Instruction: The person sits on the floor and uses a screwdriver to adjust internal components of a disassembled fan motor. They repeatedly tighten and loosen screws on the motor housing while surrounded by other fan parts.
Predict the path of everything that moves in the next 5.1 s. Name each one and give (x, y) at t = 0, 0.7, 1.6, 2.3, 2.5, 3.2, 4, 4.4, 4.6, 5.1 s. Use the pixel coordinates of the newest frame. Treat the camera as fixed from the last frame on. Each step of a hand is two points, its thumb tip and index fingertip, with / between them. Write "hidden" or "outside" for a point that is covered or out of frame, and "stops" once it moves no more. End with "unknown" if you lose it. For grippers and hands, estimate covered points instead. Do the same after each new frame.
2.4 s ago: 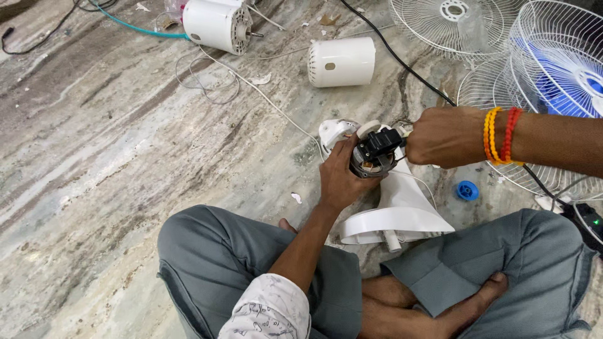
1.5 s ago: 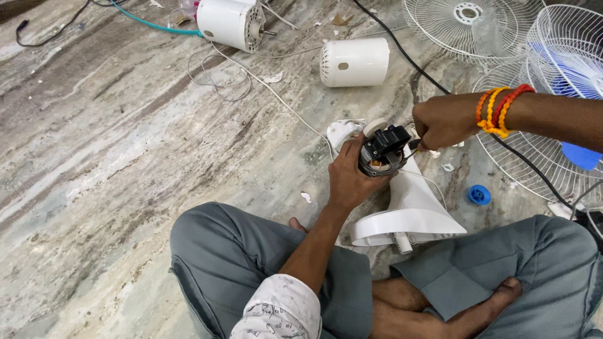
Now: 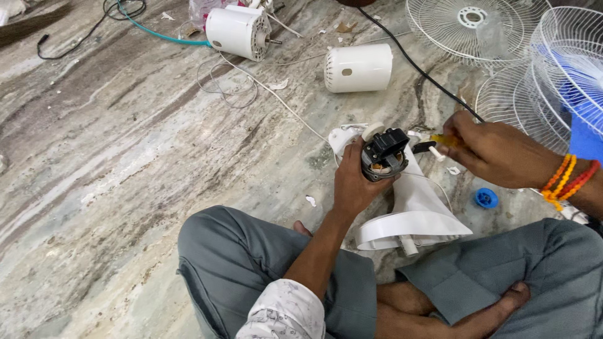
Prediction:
metal fan motor with black gearbox: (384, 156) (386, 158) (386, 159) (391, 159) (391, 159) (389, 158) (370, 150) (353, 142) (350, 140) (343, 151)
yellow-handled screwdriver: (441, 139) (402, 140) (453, 166) (440, 172) (434, 174) (438, 187) (451, 191) stops
white plastic fan stand: (416, 210) (416, 210) (416, 210) (416, 210) (416, 210) (416, 210) (412, 207) (407, 200) (405, 196) (406, 193)
left hand: (398, 176)/(362, 136) (399, 179)/(366, 138) (397, 187)/(365, 140) (395, 188)/(371, 140) (395, 188)/(371, 140) (400, 184)/(365, 141) (386, 173)/(357, 143) (370, 162)/(344, 139) (366, 161)/(339, 138) (358, 170)/(329, 154)
right hand: (439, 153)/(448, 136) (387, 156)/(415, 149) (446, 173)/(447, 172) (436, 180)/(439, 175) (434, 183)/(437, 176) (441, 176)/(442, 171) (405, 243)/(399, 209) (420, 225)/(401, 204) (417, 219)/(400, 197) (401, 223)/(399, 193)

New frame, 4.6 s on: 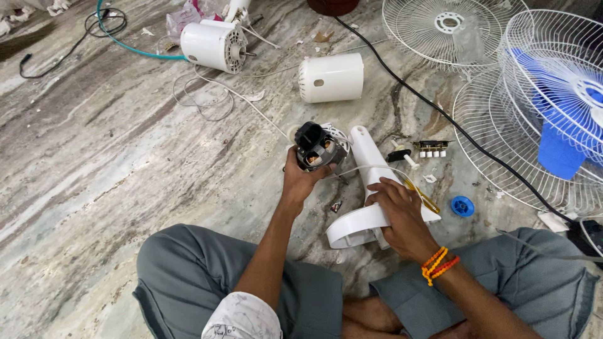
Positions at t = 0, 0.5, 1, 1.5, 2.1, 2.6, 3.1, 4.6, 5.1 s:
metal fan motor with black gearbox: (318, 149) (317, 160) (308, 164) (312, 160) (300, 147) (296, 149) (291, 153) (306, 145) (333, 142)
left hand: (334, 169)/(310, 147) (332, 179)/(304, 163) (312, 158)/(285, 166) (320, 154)/(289, 162) (282, 143)/(293, 143) (275, 145)/(287, 142) (265, 144)/(288, 136) (275, 137)/(293, 132) (304, 147)/(311, 138)
right hand: (389, 226)/(370, 205) (373, 231)/(369, 200) (373, 214)/(372, 183) (357, 175)/(360, 165) (355, 169)/(356, 160) (347, 169)/(343, 167) (333, 174)/(340, 186) (300, 177)/(322, 134) (322, 169)/(336, 146)

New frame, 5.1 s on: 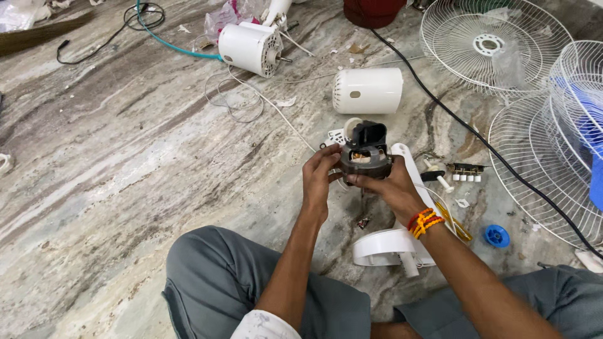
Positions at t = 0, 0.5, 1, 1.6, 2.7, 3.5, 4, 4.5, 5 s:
metal fan motor with black gearbox: (366, 153) (375, 155) (358, 153) (355, 149) (356, 151) (349, 157) stops
black gearbox cover with white knob: (436, 177) (436, 177) (436, 177) (436, 177) (437, 170) (371, 151) (364, 147) (356, 141) (357, 143)
left hand: (335, 155)/(341, 146) (356, 166)/(348, 149) (372, 173)/(342, 150) (370, 169)/(338, 147) (372, 172)/(340, 149) (360, 175)/(334, 151) stops
right hand: (353, 181)/(367, 158) (358, 177)/(361, 170) (388, 180)/(379, 166) (440, 189)/(433, 157) (437, 175)/(439, 165) (381, 155)/(382, 148) (375, 150)/(377, 144) (364, 143)/(369, 133) (351, 147)/(376, 124)

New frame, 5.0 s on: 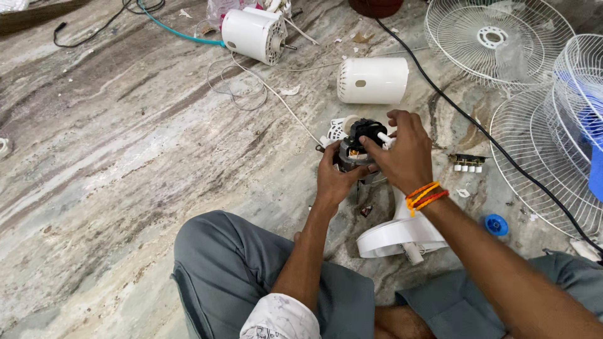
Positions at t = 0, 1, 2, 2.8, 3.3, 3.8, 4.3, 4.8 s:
black gearbox cover with white knob: (375, 134) (370, 131) (373, 132) (361, 132) stops
left hand: (371, 170)/(345, 143) (370, 170)/(348, 144) (373, 167)/(349, 144) (363, 139)/(341, 123) (358, 135)/(343, 121) stops
right hand: (364, 138)/(390, 116) (358, 143)/(378, 130) (357, 143)/(383, 126) (377, 150)/(373, 127) (374, 138)/(374, 129) (373, 140)/(369, 117) stops

